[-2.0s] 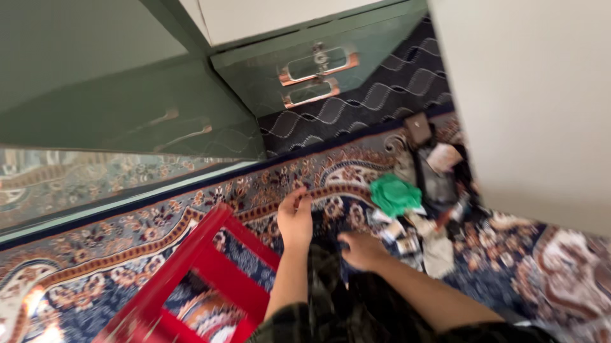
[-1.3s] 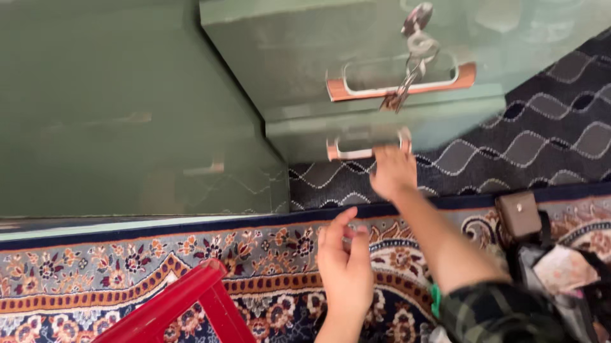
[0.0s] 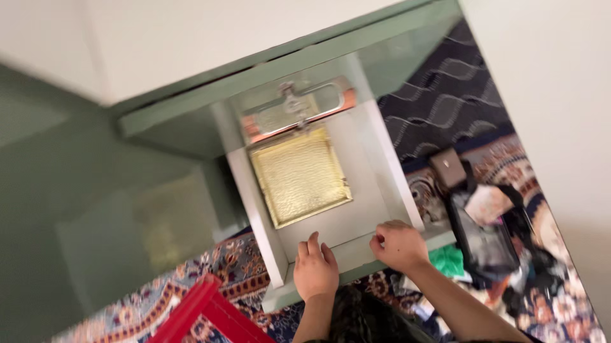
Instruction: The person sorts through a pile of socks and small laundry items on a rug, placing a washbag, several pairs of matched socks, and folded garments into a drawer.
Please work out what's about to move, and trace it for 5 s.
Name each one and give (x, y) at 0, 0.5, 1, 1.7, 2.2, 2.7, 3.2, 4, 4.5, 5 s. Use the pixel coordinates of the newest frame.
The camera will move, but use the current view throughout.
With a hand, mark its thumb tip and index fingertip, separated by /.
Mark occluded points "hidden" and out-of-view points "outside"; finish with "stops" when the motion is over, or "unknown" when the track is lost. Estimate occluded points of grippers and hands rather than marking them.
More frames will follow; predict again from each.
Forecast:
green drawer with white interior: (344, 224) (340, 232) (334, 277) stops
clear black-trimmed washbag: (483, 236) (483, 236) (483, 236) (483, 236) outside outside outside outside outside outside
left hand: (325, 248)/(316, 235) (328, 248)/(321, 236) (331, 281)/(317, 264) outside outside/(436, 334) outside outside outside outside outside
right hand: (376, 242)/(384, 243) (370, 248)/(378, 249) (372, 283)/(379, 279) (481, 329)/(483, 319) outside outside outside outside outside outside

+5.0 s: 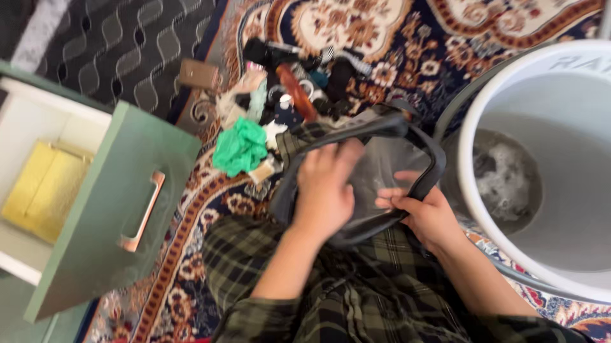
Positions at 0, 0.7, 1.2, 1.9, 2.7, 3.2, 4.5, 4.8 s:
clear black-trimmed washbag: (363, 181) (342, 185) (364, 182) (367, 200) (379, 188) (367, 178) (348, 183) (345, 182)
left hand: (346, 188)/(357, 150) (350, 206)/(335, 160) (315, 220)/(338, 163) (324, 231)/(372, 177) (399, 256)/(388, 184) (357, 215)/(356, 156) (350, 223)/(338, 147) (353, 221)/(337, 143)
right hand: (399, 201)/(398, 177) (456, 205)/(450, 195) (400, 225)/(401, 180) (360, 244)/(369, 187) (405, 212)/(407, 187) (385, 216)/(378, 195) (378, 207)/(375, 199) (378, 211)/(391, 210)

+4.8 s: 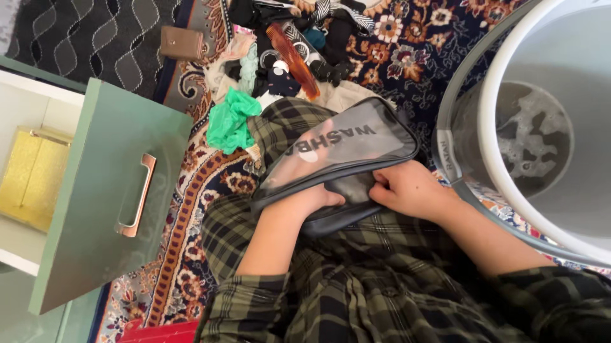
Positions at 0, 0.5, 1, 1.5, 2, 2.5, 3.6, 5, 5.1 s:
clear black-trimmed washbag: (336, 162) (336, 164) (363, 174) (325, 152) (326, 114) (331, 143) (346, 148) (331, 158) (332, 157)
left hand: (348, 204)/(325, 119) (346, 203)/(323, 121) (363, 188)/(337, 149) (344, 232)/(358, 183) (265, 135)/(259, 126) (342, 203)/(339, 176) (325, 224)/(324, 202) (285, 206)/(259, 185) (273, 189)/(247, 171)
right hand: (374, 190)/(388, 188) (379, 197)/(381, 195) (448, 176)/(393, 147) (333, 38)/(307, 46) (336, 113)/(330, 91) (298, 155)/(290, 134) (316, 133)/(308, 116) (316, 156)/(319, 121) (318, 189)/(317, 144)

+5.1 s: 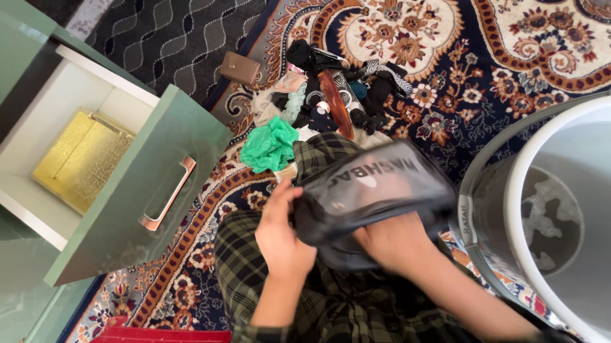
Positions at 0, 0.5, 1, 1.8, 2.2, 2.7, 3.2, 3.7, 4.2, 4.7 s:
clear black-trimmed washbag: (374, 195) (396, 212) (392, 210) (358, 154) (329, 155) (287, 171) (323, 198) (333, 177) (361, 164) (330, 173)
left hand: (317, 210)/(298, 190) (314, 190)/(307, 185) (303, 179)/(304, 181) (306, 183)/(281, 148) (276, 173)/(263, 158) (249, 178)/(258, 165) (254, 187)/(270, 180) (306, 209)/(285, 172) (297, 212)/(287, 180) (296, 212)/(275, 179)
right hand: (352, 221)/(361, 182) (378, 274)/(356, 235) (448, 291)/(440, 270) (418, 185)/(412, 165) (429, 196)/(421, 159) (396, 226)/(388, 177) (377, 219)/(372, 199) (422, 173)/(420, 167) (471, 147)/(471, 144) (429, 173)/(423, 164)

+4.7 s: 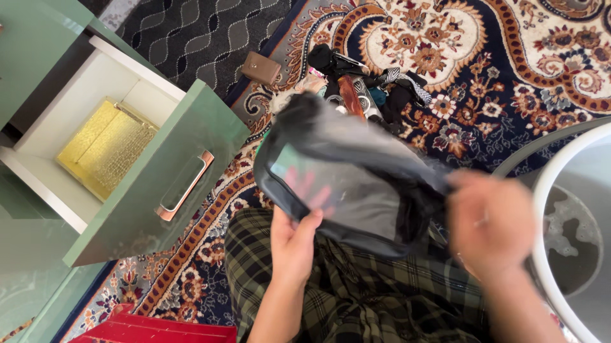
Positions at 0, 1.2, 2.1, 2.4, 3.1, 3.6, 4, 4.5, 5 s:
clear black-trimmed washbag: (351, 179) (389, 206) (121, 152) (109, 165) (142, 158) (132, 163) (159, 169) (157, 171) (175, 185)
left hand: (314, 214)/(296, 180) (357, 203)/(354, 198) (52, 228)/(54, 227) (71, 204)/(69, 211) (75, 201)/(70, 207) (103, 187)/(103, 176) (148, 186)/(146, 171) (142, 180)/(143, 183) (85, 181)/(83, 192)
right hand: (449, 189)/(445, 180) (420, 165)/(422, 153) (133, 117)/(147, 121) (133, 150)/(141, 147) (134, 119)/(138, 128) (154, 165)/(161, 143) (173, 136)/(175, 126) (163, 147)/(171, 124) (176, 157)/(188, 147)

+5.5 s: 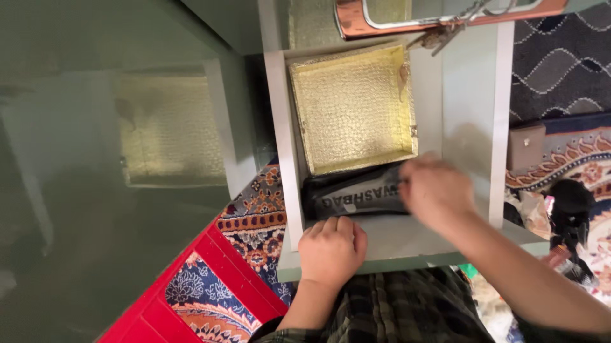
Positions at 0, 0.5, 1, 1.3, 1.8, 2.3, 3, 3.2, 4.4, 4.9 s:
crumpled green bag: (468, 270) (468, 270) (468, 270) (468, 270) (468, 270) (468, 270) (493, 331) outside outside outside
cream lace cloth: (461, 317) (461, 317) (461, 317) (461, 317) (461, 317) (461, 317) (461, 317) (461, 317) outside outside
left hand: (355, 225)/(347, 235) (357, 233)/(347, 239) (362, 230)/(355, 234) (357, 218)/(346, 223) outside outside outside/(431, 321) outside/(435, 319) outside outside
right hand: (408, 188)/(413, 183) (317, 191)/(325, 201) (400, 140)/(433, 113) (385, 139)/(427, 109) outside outside outside outside outside outside

